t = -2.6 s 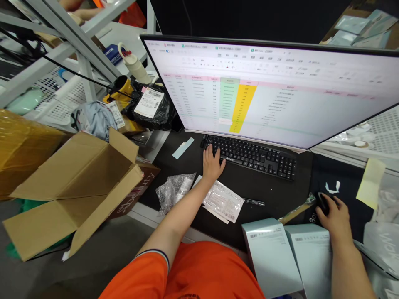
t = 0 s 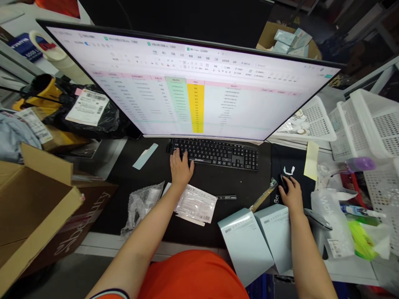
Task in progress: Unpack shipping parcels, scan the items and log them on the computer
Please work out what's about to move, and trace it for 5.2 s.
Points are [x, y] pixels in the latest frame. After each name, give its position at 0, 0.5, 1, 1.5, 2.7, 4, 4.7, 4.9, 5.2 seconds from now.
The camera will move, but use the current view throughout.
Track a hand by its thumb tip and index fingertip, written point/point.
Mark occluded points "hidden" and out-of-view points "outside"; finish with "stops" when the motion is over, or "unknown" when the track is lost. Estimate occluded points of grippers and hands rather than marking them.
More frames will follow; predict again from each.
right hand: [280, 185]/[283, 177] [280, 186]/[283, 177] [280, 185]/[283, 177] [280, 185]/[283, 177] [287, 178]/[291, 170] [246, 173]/[248, 164] [246, 174]/[244, 164] stops

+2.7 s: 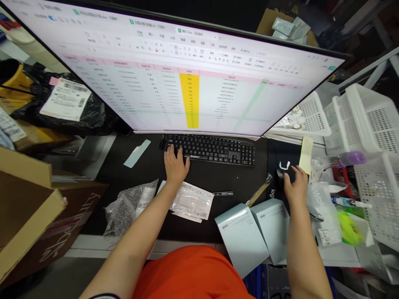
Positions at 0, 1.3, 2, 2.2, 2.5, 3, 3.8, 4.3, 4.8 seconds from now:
right hand: [283, 174]/[287, 165] [243, 168]/[245, 159] [242, 170]/[240, 160] [241, 170]/[239, 160] [240, 171]/[239, 161] [229, 161]/[231, 152] [232, 159]/[231, 152] [232, 156]/[235, 148] [277, 181]/[286, 171]

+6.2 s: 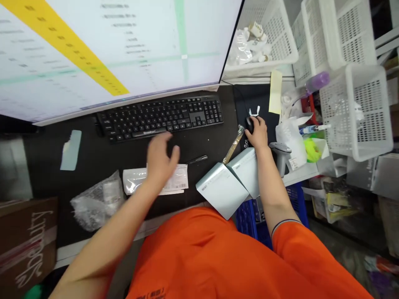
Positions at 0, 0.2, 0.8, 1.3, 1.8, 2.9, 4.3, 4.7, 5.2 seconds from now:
light blue flat box: [247, 170] [247, 170] [259, 172] [255, 175] [246, 172] stops
left hand: [175, 149]/[172, 138] [207, 180]/[206, 173] [208, 188]/[202, 178] [210, 190]/[202, 183] [169, 161]/[173, 156] [135, 142]/[124, 131] stops
right hand: [246, 131]/[251, 117] [245, 129]/[250, 117] [257, 185]/[253, 183] [268, 188]/[269, 181] [246, 131]/[250, 119] [246, 129]/[246, 120] stops

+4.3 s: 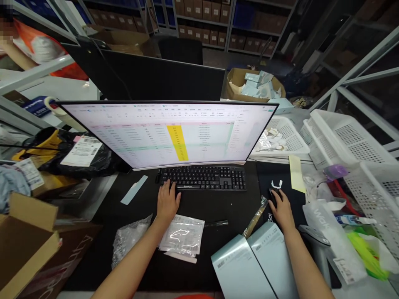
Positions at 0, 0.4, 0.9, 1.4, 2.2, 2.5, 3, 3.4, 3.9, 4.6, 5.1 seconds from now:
left hand: [179, 192]/[175, 183] [179, 192]/[175, 183] [179, 192]/[175, 183] [179, 192]/[175, 183] [184, 192]/[175, 181] [190, 197]/[182, 181] [186, 194]/[183, 183] [185, 193]/[183, 183] [184, 193]/[183, 183] [184, 194]/[182, 183] [179, 199]/[177, 188]

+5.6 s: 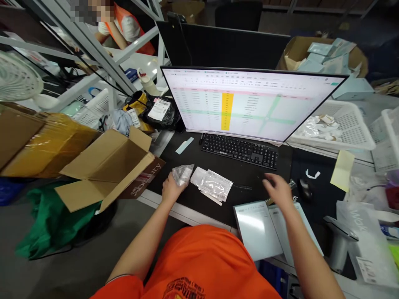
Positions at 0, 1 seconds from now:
bubble-wrapped small bottle: [182, 174] [175, 186]
white printed sachet: [217, 185] [231, 173]
left hand: [184, 183]/[172, 171] [177, 192]/[181, 188]
right hand: [264, 181]/[264, 175] [233, 177]/[234, 177]

